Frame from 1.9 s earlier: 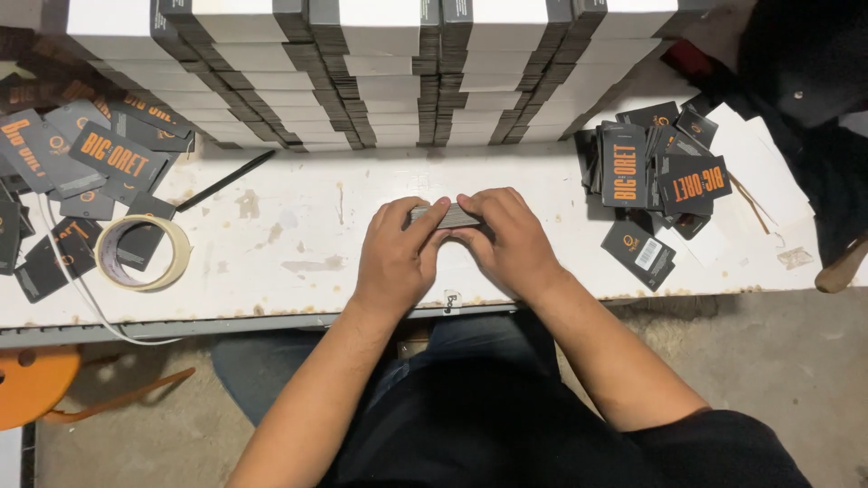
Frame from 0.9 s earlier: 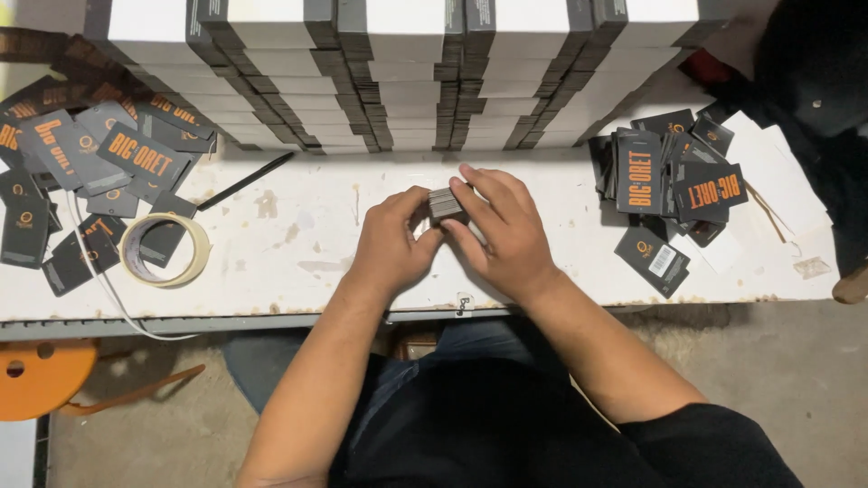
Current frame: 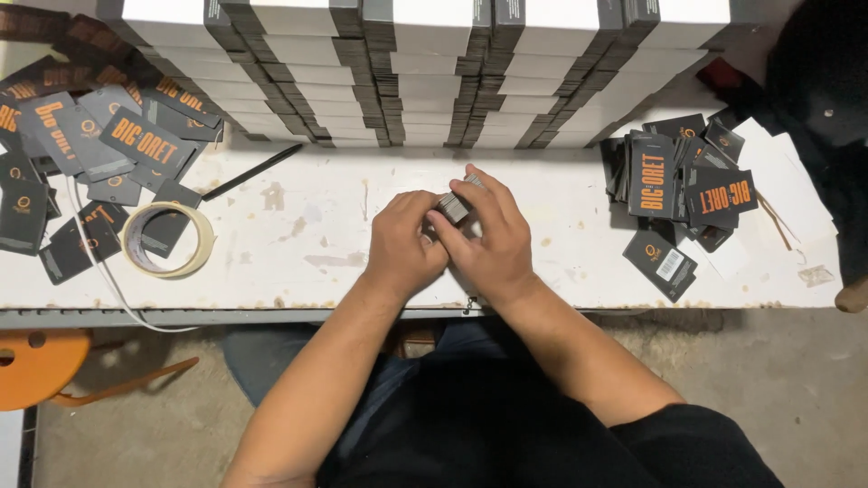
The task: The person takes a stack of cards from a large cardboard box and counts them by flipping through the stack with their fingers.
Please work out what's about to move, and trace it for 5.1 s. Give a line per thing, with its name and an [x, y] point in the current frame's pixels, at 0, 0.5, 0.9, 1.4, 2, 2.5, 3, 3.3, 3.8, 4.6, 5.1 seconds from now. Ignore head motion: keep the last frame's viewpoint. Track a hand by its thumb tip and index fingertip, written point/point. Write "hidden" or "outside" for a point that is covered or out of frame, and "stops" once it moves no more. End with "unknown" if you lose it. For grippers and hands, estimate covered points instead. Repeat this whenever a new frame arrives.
stack of dark cards: [454, 207] [456, 199] [455, 200] [452, 200] [465, 207] [466, 201] [469, 221] [466, 219] [470, 212] [477, 193] [474, 195]
left hand: [446, 216]/[446, 216] [445, 213]/[441, 214] [441, 213]/[437, 215] [441, 212]/[439, 215] [465, 218]/[453, 211] [461, 214]/[453, 200] [466, 230]/[465, 210] [465, 231]/[464, 214] [458, 226]/[460, 204] [469, 203]/[461, 182] [458, 206]/[452, 169]
right hand: [434, 215]/[458, 184] [436, 209]/[446, 174] [434, 210]/[444, 174] [431, 212]/[445, 168] [438, 219]/[463, 167] [452, 210]/[474, 156] [480, 232]/[478, 184] [480, 233]/[483, 188] [480, 228]/[488, 198] [488, 212]/[499, 182] [487, 212]/[498, 186]

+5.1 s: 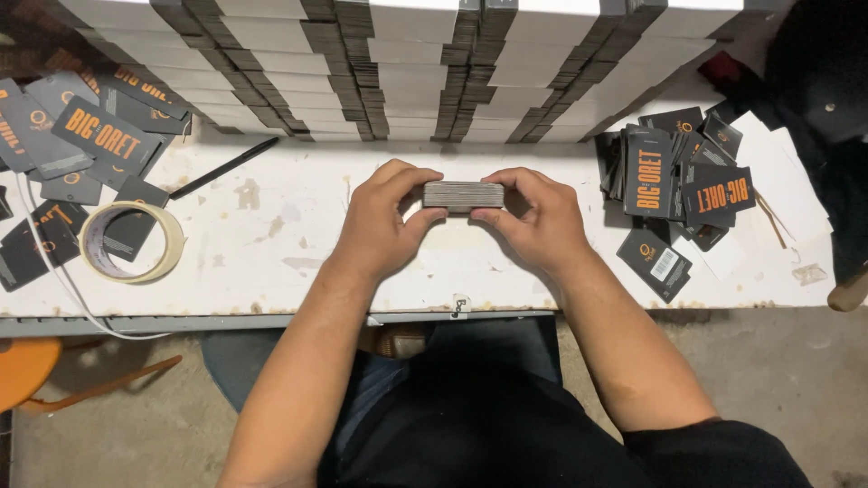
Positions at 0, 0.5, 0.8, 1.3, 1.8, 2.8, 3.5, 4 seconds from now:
left hand: [446, 208]/[439, 168] [443, 208]/[438, 181] [443, 209]/[438, 182] [457, 206]/[441, 184] [461, 201]/[440, 177] [469, 207]/[447, 177] [466, 208]/[445, 178] [469, 214]/[444, 195]
right hand: [477, 213]/[488, 186] [477, 213]/[489, 185] [476, 215]/[488, 187] [475, 207]/[491, 177] [471, 204]/[492, 173] [470, 212]/[490, 188] [474, 211]/[505, 153] [470, 221]/[494, 195]

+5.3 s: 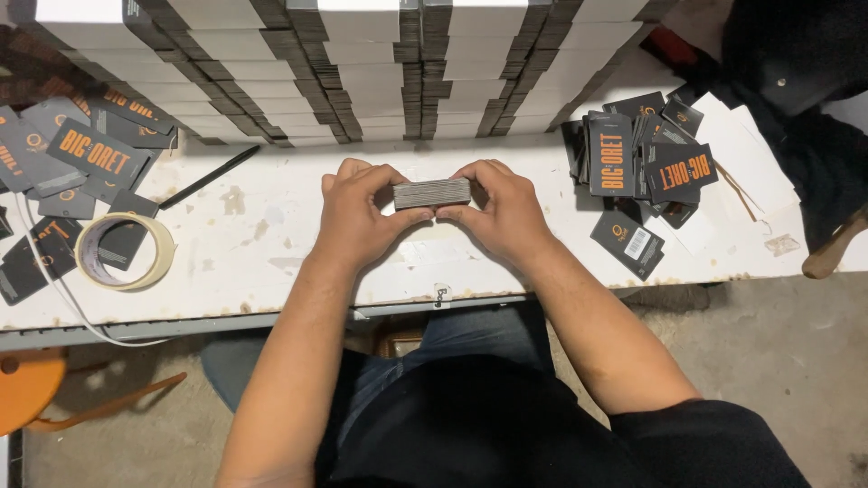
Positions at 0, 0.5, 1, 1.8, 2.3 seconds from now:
right hand: [442, 214]/[457, 185] [441, 212]/[457, 185] [441, 213]/[456, 181] [749, 171]/[778, 150] [736, 188]/[758, 171]

